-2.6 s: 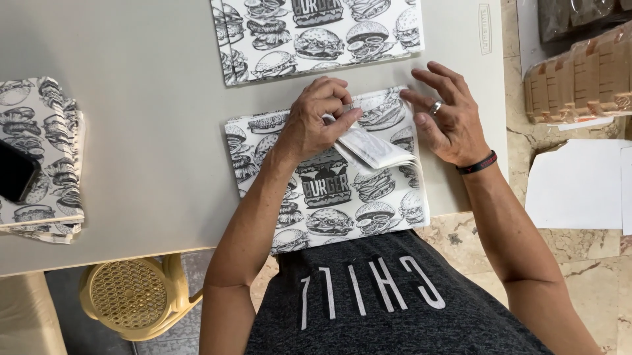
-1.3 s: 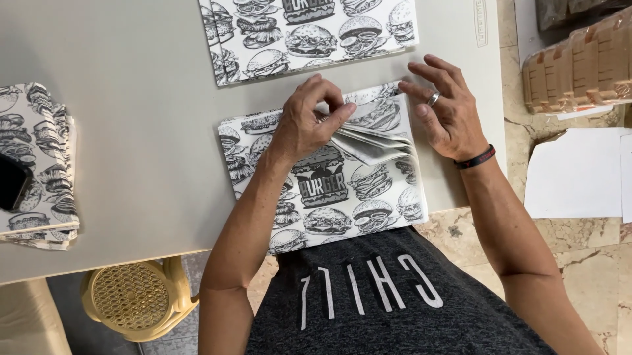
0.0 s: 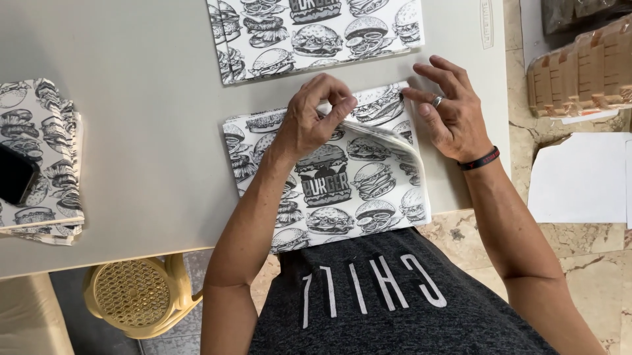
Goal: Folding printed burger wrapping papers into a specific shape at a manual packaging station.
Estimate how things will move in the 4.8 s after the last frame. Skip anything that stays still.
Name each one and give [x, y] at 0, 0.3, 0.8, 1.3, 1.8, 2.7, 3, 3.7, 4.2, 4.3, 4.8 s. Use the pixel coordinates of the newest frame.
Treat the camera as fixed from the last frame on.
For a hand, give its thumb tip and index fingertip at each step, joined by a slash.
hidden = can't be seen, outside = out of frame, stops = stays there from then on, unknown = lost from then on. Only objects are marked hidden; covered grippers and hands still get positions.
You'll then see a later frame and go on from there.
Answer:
left hand: [350, 103]/[345, 107] [356, 109]/[341, 127] [355, 107]/[346, 92] [354, 107]/[342, 124] [354, 110]/[344, 117] [350, 104]/[340, 121] [355, 108]/[343, 124] [351, 107]/[347, 121] [354, 107]/[346, 119] [352, 110]/[342, 117] [354, 107]/[345, 123]

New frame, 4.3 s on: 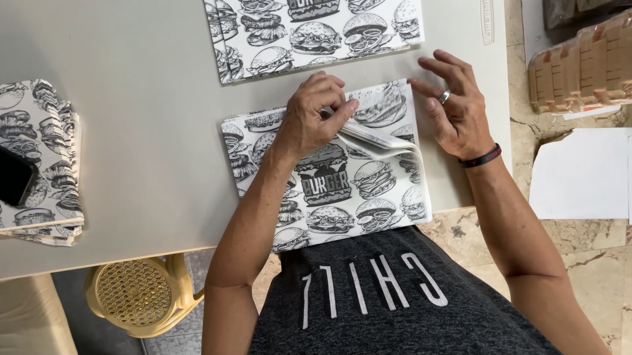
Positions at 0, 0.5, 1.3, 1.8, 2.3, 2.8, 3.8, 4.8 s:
left hand: [352, 109]/[342, 115] [354, 105]/[344, 121] [357, 104]/[336, 121] [359, 114]/[359, 103] [362, 119]/[361, 113] [351, 130]/[351, 133] [370, 123]/[365, 117] [371, 118]/[376, 120]
right hand: [426, 100]/[412, 83] [414, 104]/[403, 91] [402, 97]/[403, 90] [397, 93]/[404, 96] [387, 111]/[399, 114] [398, 98]/[403, 97] [392, 114]/[397, 118] [402, 110]/[402, 100]

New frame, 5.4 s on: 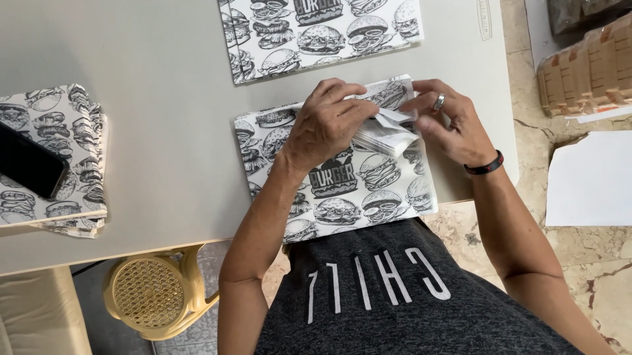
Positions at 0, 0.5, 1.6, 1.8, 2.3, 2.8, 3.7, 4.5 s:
left hand: [368, 111]/[374, 114] [364, 129]/[368, 129] [366, 115]/[361, 125] [363, 118]/[365, 113] [358, 97]/[368, 77] [353, 99]/[348, 125] [362, 109]/[351, 95] [359, 111]/[362, 106]
right hand: [414, 120]/[405, 110] [406, 102]/[407, 105] [428, 91]/[397, 108] [429, 90]/[395, 96] [400, 127]/[394, 112] [420, 94]/[406, 76] [428, 93]/[415, 67] [401, 111]/[409, 119]

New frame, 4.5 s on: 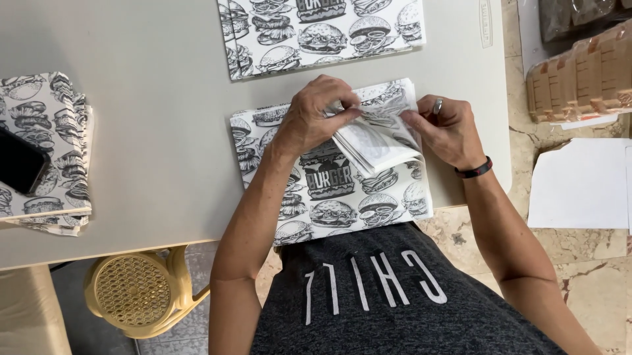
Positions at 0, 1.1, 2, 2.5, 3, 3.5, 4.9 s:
left hand: [358, 113]/[362, 108] [349, 114]/[351, 117] [361, 118]/[341, 123] [363, 118]/[350, 100] [362, 109]/[342, 123] [361, 107]/[342, 120] [356, 103]/[346, 118]
right hand: [400, 114]/[408, 123] [402, 122]/[405, 133] [403, 117]/[397, 92] [429, 102]/[411, 75] [417, 103]/[402, 86] [410, 112]/[394, 90] [425, 100]/[407, 89]

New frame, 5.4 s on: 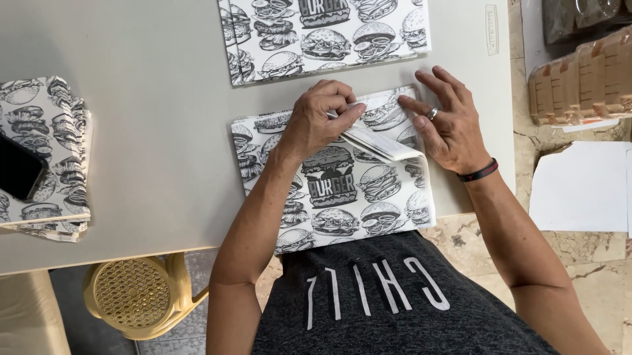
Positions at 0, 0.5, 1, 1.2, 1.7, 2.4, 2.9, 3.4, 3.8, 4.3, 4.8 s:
left hand: [361, 109]/[341, 124] [361, 109]/[342, 126] [366, 109]/[352, 106] [359, 105]/[350, 119] [357, 106]/[349, 118] [357, 105]/[345, 123] [359, 106]/[340, 120] [359, 107]/[349, 131] [360, 107]/[352, 123] [359, 110]/[351, 126] [360, 108]/[348, 129]
right hand: [417, 118]/[400, 99] [423, 112]/[407, 96] [433, 112]/[410, 91] [429, 109]/[409, 98] [418, 121]/[399, 100] [417, 116]/[401, 99] [433, 109]/[413, 90] [424, 111]/[408, 96] [418, 118]/[399, 102] [429, 109]/[411, 96] [419, 114]/[403, 98]

